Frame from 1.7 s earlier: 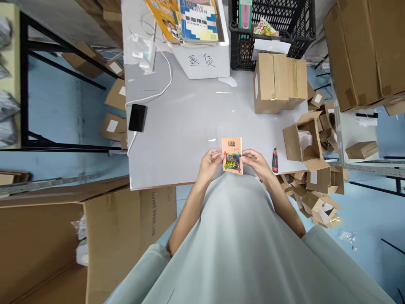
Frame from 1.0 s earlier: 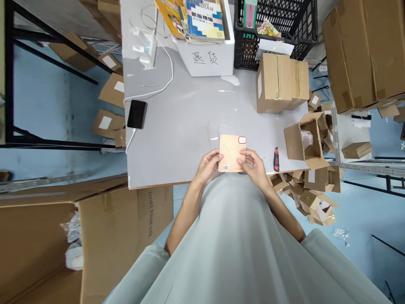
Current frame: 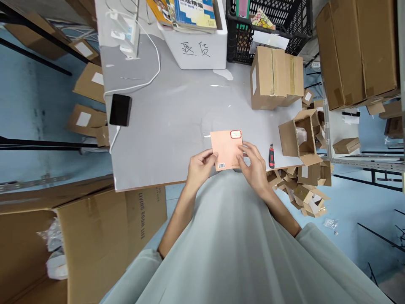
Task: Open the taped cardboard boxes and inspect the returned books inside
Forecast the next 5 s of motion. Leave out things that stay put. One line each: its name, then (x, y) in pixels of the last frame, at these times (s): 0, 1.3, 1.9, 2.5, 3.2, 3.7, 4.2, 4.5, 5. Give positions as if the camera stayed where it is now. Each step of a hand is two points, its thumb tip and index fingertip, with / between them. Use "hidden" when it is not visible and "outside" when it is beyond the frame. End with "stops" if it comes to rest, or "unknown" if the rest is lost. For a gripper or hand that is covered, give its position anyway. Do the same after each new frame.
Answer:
small peach-colored book: (227, 150) (240, 158) (230, 143) (261, 30) stops
open cardboard box with plastic wrap: (299, 137) (299, 137) (299, 137) (299, 137) (299, 137) (299, 137) (312, 152) (328, 187) (320, 186)
left hand: (221, 153)/(221, 153) (229, 161)/(223, 161) (227, 130)/(225, 128) outside (239, 166)/(238, 164) (285, 164)/(281, 158) (301, 159)/(298, 155) (316, 191)/(310, 186) (316, 185)/(311, 180)
right hand: (237, 155)/(235, 147) (242, 151)/(242, 146) (241, 137)/(242, 135) (276, 25)/(281, 29) (279, 168)/(276, 166) unknown

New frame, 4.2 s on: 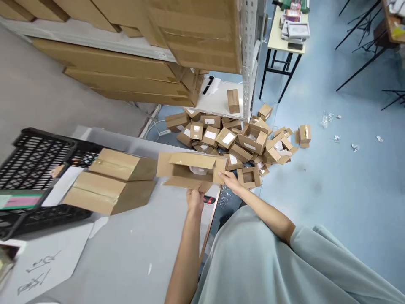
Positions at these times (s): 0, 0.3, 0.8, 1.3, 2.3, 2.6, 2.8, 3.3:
open cardboard box with plastic wrap: (192, 171) (242, 159) (242, 164) hidden hidden hidden hidden hidden
small taped cardboard box: (123, 166) (123, 166) (123, 166) (123, 166) (123, 166) (123, 166) (113, 166) (119, 165)
left hand: (200, 181)/(197, 181) (241, 176)/(238, 176) (236, 172)/(234, 169) (169, 232)/(174, 223) (101, 280)/(125, 259) (103, 246)/(125, 233) (105, 235)/(126, 224) (118, 234)/(136, 224)
right hand: (215, 170)/(222, 177) (262, 172)/(260, 177) (257, 163)/(256, 163) (200, 181)/(202, 180) (132, 202)/(142, 196) (125, 177)/(129, 169) (127, 179)/(131, 164) (134, 182)/(131, 163)

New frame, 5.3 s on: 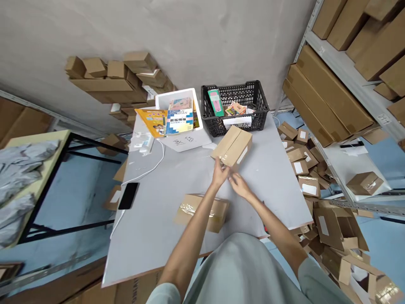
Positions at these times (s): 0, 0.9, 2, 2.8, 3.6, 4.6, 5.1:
small taped cardboard box: (202, 212) (210, 219) (208, 223) (209, 216) (207, 221) (214, 221) (217, 218)
larger taped cardboard box: (232, 148) (230, 138) stops
left hand: (230, 163)/(219, 154) (200, 209)/(191, 203) (194, 230)/(195, 221) (200, 238)/(199, 231) (192, 232)/(192, 222) (203, 234)/(201, 223) (209, 241)/(208, 227)
right hand: (231, 175)/(232, 169) (223, 150)/(230, 137) (232, 214)/(235, 210) unknown

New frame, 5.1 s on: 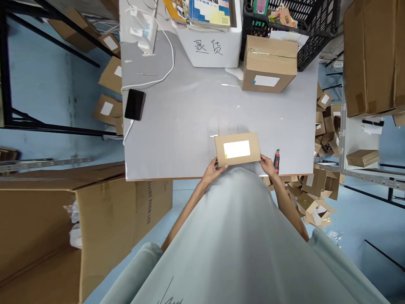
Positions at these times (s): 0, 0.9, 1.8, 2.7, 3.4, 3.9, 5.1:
small taped cardboard box: (237, 149) (232, 153) (240, 151) (236, 150) (255, 148) (233, 149) (232, 142)
left hand: (228, 165)/(223, 156) (215, 157)/(212, 150) (221, 150)/(220, 149) (221, 151)/(220, 147) (232, 152)/(231, 152) (212, 155)/(210, 151) unknown
right hand: (259, 160)/(254, 153) (251, 156)/(253, 154) (262, 151)/(259, 150) (253, 153)/(251, 150) (280, 153)/(277, 148) unknown

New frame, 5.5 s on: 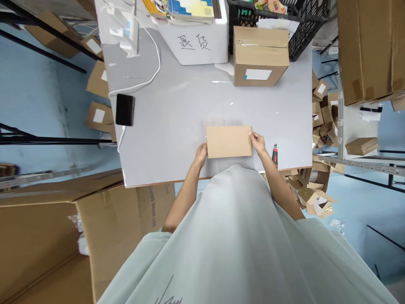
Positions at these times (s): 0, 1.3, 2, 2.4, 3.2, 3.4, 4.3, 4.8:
small taped cardboard box: (229, 141) (265, 143) (233, 146) (229, 140) (231, 149) (231, 149) (229, 151) (228, 151)
red and black utility knife: (275, 155) (275, 155) (275, 155) (275, 155) (274, 154) (271, 156) (196, 159) (191, 160)
left hand: (209, 138)/(212, 144) (256, 166)/(256, 149) (216, 144)/(217, 142) (205, 140)/(207, 140) (212, 158)/(207, 152) (213, 157)/(207, 145) (216, 162)/(214, 144) (217, 162)/(215, 144)
right hand: (250, 131)/(246, 137) (283, 146)/(272, 144) (254, 139)/(255, 138) (253, 139)/(252, 140) (271, 156)/(276, 150) (271, 151)/(271, 148) (216, 156)/(221, 151) (216, 154)/(220, 152)

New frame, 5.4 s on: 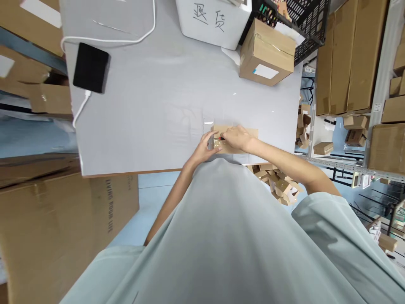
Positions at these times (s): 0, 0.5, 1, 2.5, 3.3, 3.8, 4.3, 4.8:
red and black utility knife: (224, 138) (257, 141) (274, 145) (268, 147) stops
left hand: (222, 148)/(218, 132) (222, 147)/(215, 132) (227, 148)/(225, 135) (241, 142)/(246, 129) (241, 144)/(242, 130) (243, 143)/(244, 137) (243, 155)/(246, 145) (240, 156)/(245, 146)
right hand: (224, 139)/(225, 139) (260, 141)/(256, 142) (272, 145)/(271, 145) (257, 144)/(252, 148) (258, 147)/(253, 148) (258, 151)/(253, 153) stops

